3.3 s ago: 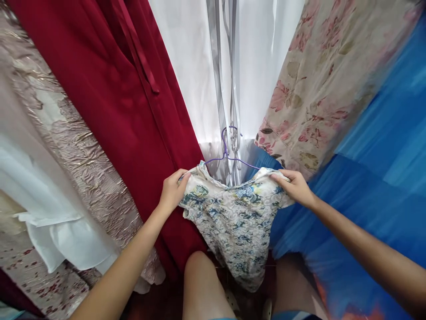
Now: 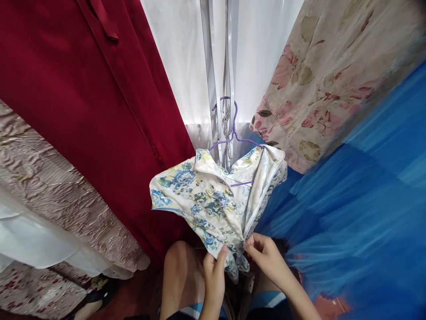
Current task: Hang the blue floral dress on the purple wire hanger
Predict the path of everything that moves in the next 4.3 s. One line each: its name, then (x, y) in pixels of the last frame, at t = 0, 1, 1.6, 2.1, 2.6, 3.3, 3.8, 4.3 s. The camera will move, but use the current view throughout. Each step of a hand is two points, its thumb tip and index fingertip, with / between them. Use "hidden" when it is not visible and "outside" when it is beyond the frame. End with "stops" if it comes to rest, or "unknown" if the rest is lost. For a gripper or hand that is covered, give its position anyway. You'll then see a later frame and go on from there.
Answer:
blue floral dress: (223, 206) (226, 201) (237, 200) (243, 215) (263, 220) (227, 241) (211, 216) (215, 220)
left hand: (223, 246)/(215, 237) (239, 237)/(241, 239) (184, 139)/(190, 144) (202, 193)/(204, 196) (256, 245)/(264, 233) (193, 214)/(191, 219) (161, 165)/(173, 163) (183, 158)/(191, 152)
right hand: (244, 243)/(250, 254) (243, 157)/(245, 166) (244, 184)/(252, 193) (248, 222)/(255, 229) (243, 224)/(244, 233) (254, 187)/(252, 188) (256, 189)/(251, 191) (252, 202)/(247, 203)

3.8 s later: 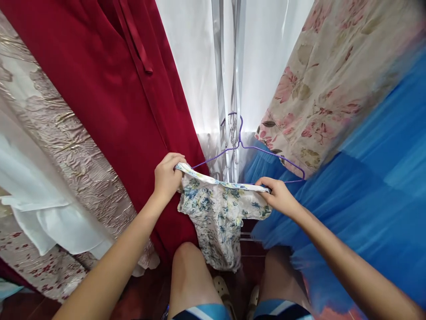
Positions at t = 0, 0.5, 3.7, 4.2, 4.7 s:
blue floral dress: (220, 213) (223, 216) (220, 223) (215, 223) (223, 210)
left hand: (179, 167)/(188, 165) (197, 161)/(203, 156) unknown
right hand: (261, 191)/(256, 193) (257, 203)/(252, 203) (247, 264)/(242, 254) (240, 233)/(243, 246) (234, 250)/(239, 270)

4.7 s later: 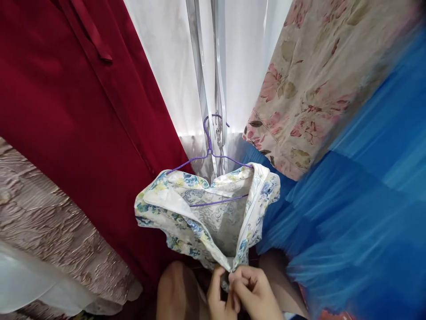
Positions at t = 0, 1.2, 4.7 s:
blue floral dress: (213, 222) (209, 229) (253, 240)
left hand: (232, 276)/(227, 265) (223, 253)/(227, 248) unknown
right hand: (229, 273)/(236, 295) (223, 184)/(220, 197) (258, 159)/(258, 164)

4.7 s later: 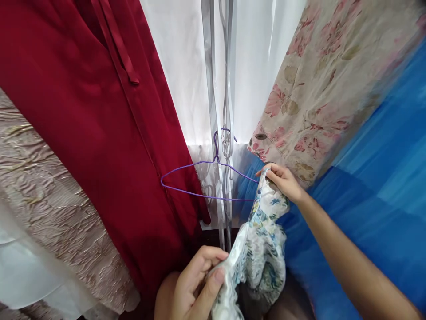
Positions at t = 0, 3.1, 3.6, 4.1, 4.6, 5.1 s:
blue floral dress: (256, 253) hidden (222, 237) (216, 231) (225, 227) (227, 226)
purple wire hanger: (216, 173) hidden (234, 165) stops

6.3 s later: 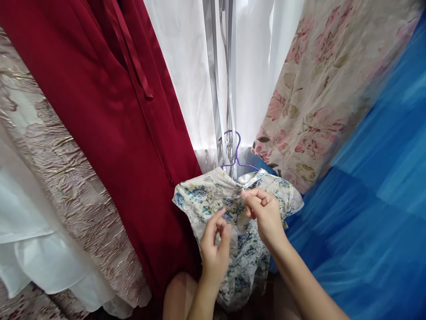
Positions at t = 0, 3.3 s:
blue floral dress: (236, 231) (256, 283)
left hand: (228, 226)/(223, 211) (197, 269)/(192, 276)

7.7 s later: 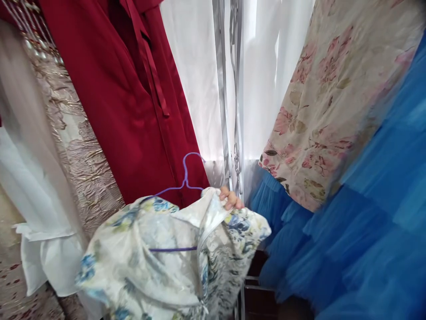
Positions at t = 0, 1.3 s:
blue floral dress: (176, 262) (212, 261)
right hand: (294, 248)/(266, 239) (240, 287)/(244, 299)

